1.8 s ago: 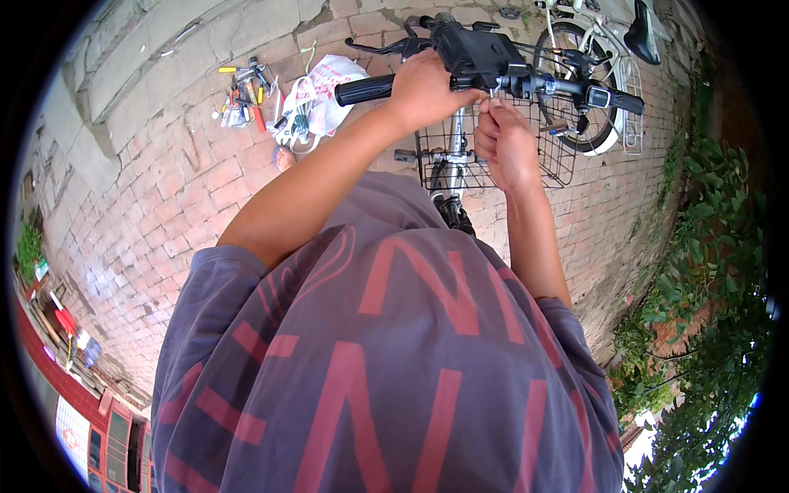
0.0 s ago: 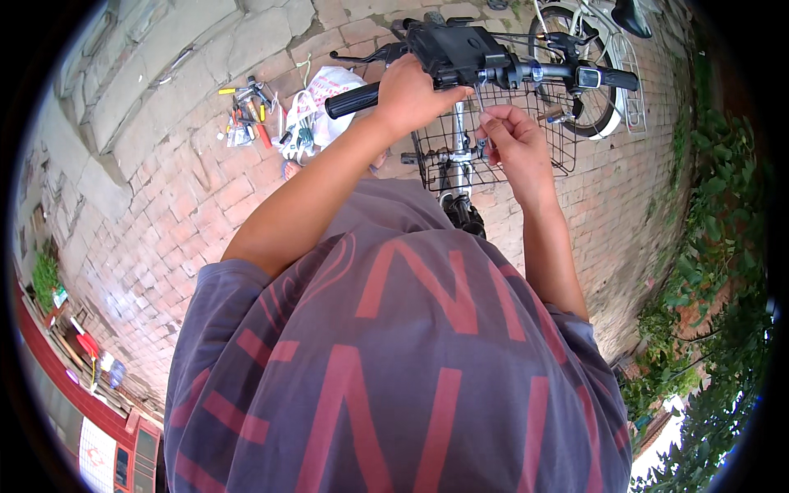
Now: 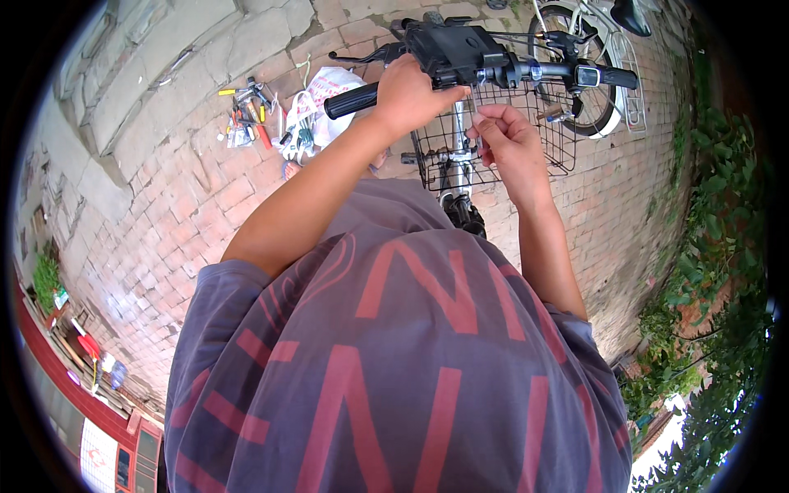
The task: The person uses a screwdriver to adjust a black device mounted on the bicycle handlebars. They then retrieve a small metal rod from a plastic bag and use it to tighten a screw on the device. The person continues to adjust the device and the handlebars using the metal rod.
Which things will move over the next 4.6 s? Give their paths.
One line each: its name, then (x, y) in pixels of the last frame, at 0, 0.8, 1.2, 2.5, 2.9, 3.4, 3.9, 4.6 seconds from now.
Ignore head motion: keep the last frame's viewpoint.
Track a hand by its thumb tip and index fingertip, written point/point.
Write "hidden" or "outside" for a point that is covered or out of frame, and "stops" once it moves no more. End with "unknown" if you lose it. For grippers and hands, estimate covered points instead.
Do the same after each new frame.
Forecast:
silver metal hex key: (475, 108) (493, 66) (502, 123) (499, 85) (488, 80) (480, 79) (484, 78) (491, 76)
black phone holder: (455, 51) (446, 46) (451, 44) (457, 54) (455, 55) (452, 58) (449, 61) (418, 50)
left hand: (465, 91)/(448, 71) (456, 79)/(453, 65) (459, 83)/(451, 66) (456, 86)/(451, 67) (459, 84)/(450, 66) (460, 86)/(448, 67) (462, 94)/(460, 98) (465, 77)/(475, 79)
right hand: (475, 114)/(474, 111) (519, 60)/(518, 63) (534, 114)/(530, 114) (511, 91)/(512, 86) (501, 82)/(503, 79) (498, 88)/(499, 89) (494, 95)/(493, 92) (488, 74)/(488, 80)

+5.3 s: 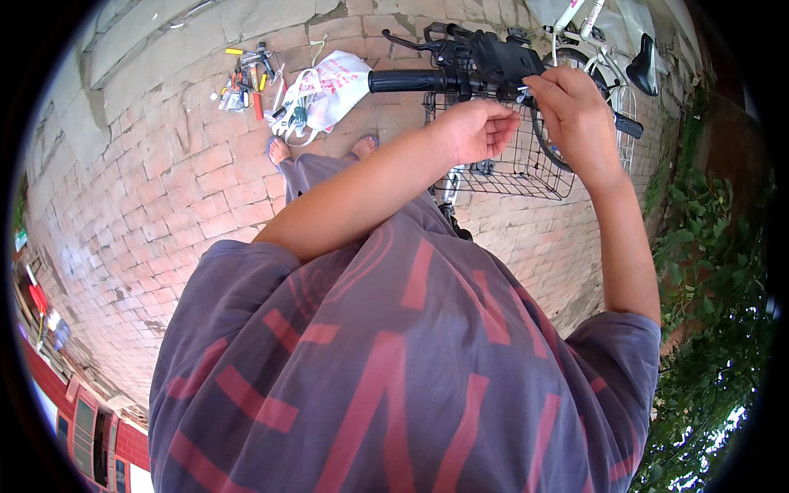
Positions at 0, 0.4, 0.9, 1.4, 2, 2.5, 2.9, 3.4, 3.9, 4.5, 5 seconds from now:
silver metal hex key: (524, 88) (525, 93) (527, 99) (572, 97) (549, 64) (524, 51) (520, 47) (510, 42) (512, 48) (513, 45) (510, 42)
black phone holder: (505, 59) (505, 59) (505, 59) (493, 37) (506, 34) (500, 23) (498, 19) (501, 21) (497, 21) (494, 19) (494, 16)
left hand: (506, 105)/(515, 116) (522, 93)/(504, 89) (534, 109)/(530, 105) (502, 93)/(480, 74) (504, 97)/(500, 69) (501, 104)/(502, 76) stops
right hand: (544, 94)/(535, 80) (539, 94)/(530, 82) (542, 92)/(540, 94) (581, 84)/(576, 85) (573, 70)/(567, 68) (552, 35)/(547, 35) (545, 30)/(541, 33) (527, 19)/(526, 21) (513, 17)/(508, 18) (504, 19)/(499, 14) (518, 18)/(510, 15)

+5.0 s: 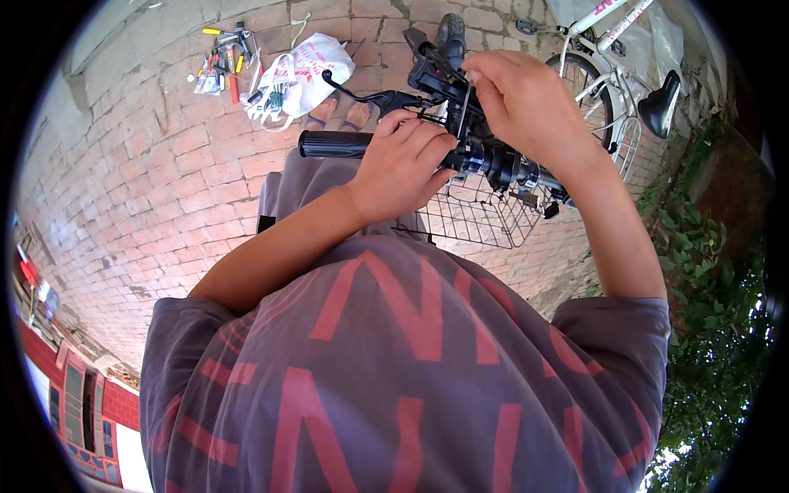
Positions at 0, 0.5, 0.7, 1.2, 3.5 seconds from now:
right hand: (486, 73)/(477, 66) (506, 80)/(494, 67) (505, 81)/(492, 68) (503, 83)/(489, 69) (492, 82)/(487, 76)

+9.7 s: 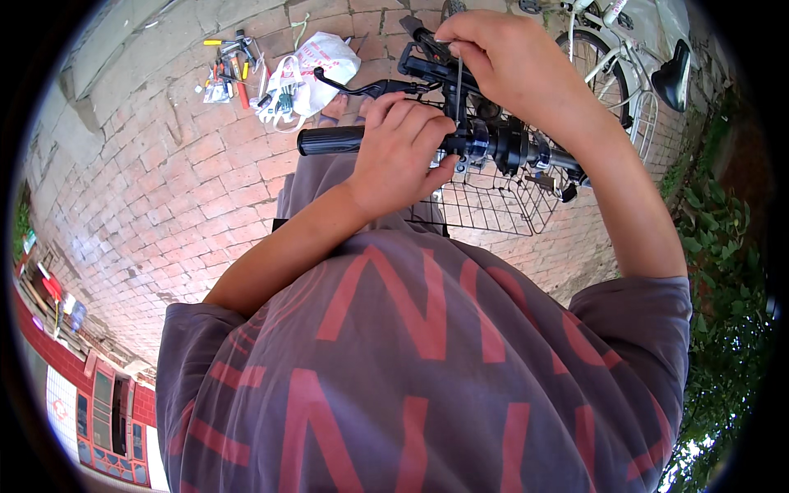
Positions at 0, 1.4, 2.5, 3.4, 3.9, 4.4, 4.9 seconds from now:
silver metal hex key: (459, 89) hidden (530, 124) (424, 159) (417, 157) (406, 161) (395, 178)
left hand: (449, 155)/(453, 125) (452, 155)/(454, 126) (445, 134)/(449, 116) (445, 114)/(441, 106) stops
right hand: (467, 46)/(458, 46) (473, 37)/(469, 33) (581, 114)/(566, 102) (449, 162)/(440, 158) (446, 152)/(440, 156) (447, 150)/(440, 154) (446, 170)/(436, 147)

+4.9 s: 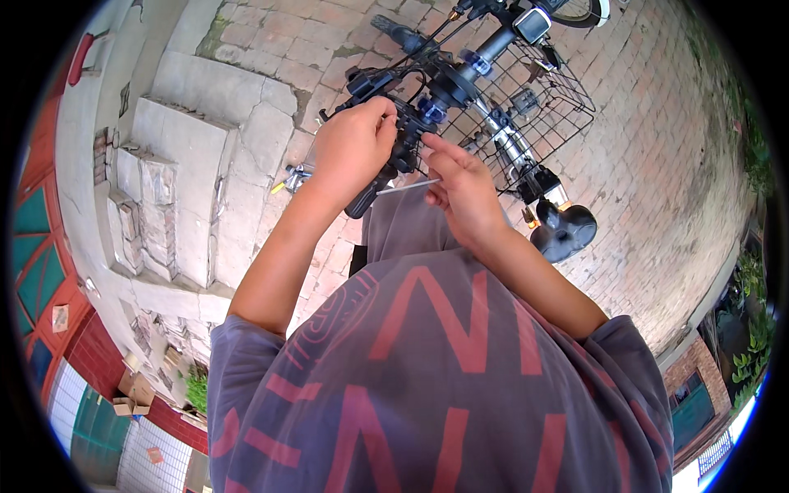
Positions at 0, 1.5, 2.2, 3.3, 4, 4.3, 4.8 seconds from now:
silver metal hex key: (408, 186) (415, 190) (412, 191) (422, 188) stops

